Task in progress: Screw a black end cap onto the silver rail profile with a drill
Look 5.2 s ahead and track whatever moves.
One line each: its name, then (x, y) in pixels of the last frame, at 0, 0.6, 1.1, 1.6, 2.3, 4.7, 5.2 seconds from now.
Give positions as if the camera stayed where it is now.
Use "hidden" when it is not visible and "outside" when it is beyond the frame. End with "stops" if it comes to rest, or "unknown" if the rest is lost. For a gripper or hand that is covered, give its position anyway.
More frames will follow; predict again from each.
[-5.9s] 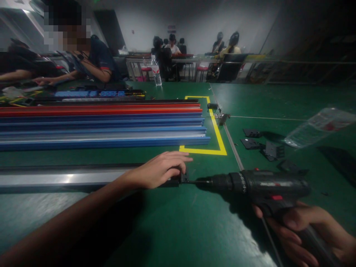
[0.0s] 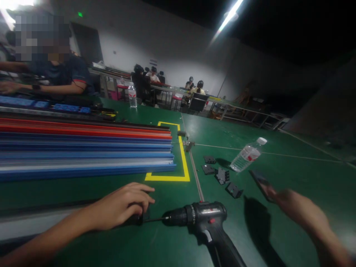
black cordless drill: (205, 214) (203, 214) (200, 214) (201, 212) (205, 200) hidden (200, 204)

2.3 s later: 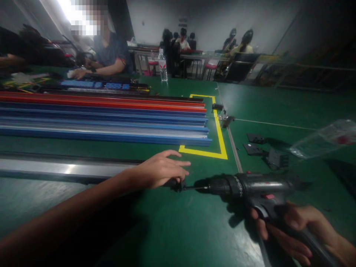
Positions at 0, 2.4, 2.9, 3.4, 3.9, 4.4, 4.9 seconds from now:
black cordless drill: (261, 186) hidden (251, 189) (250, 190) (254, 193) (251, 193) (246, 192)

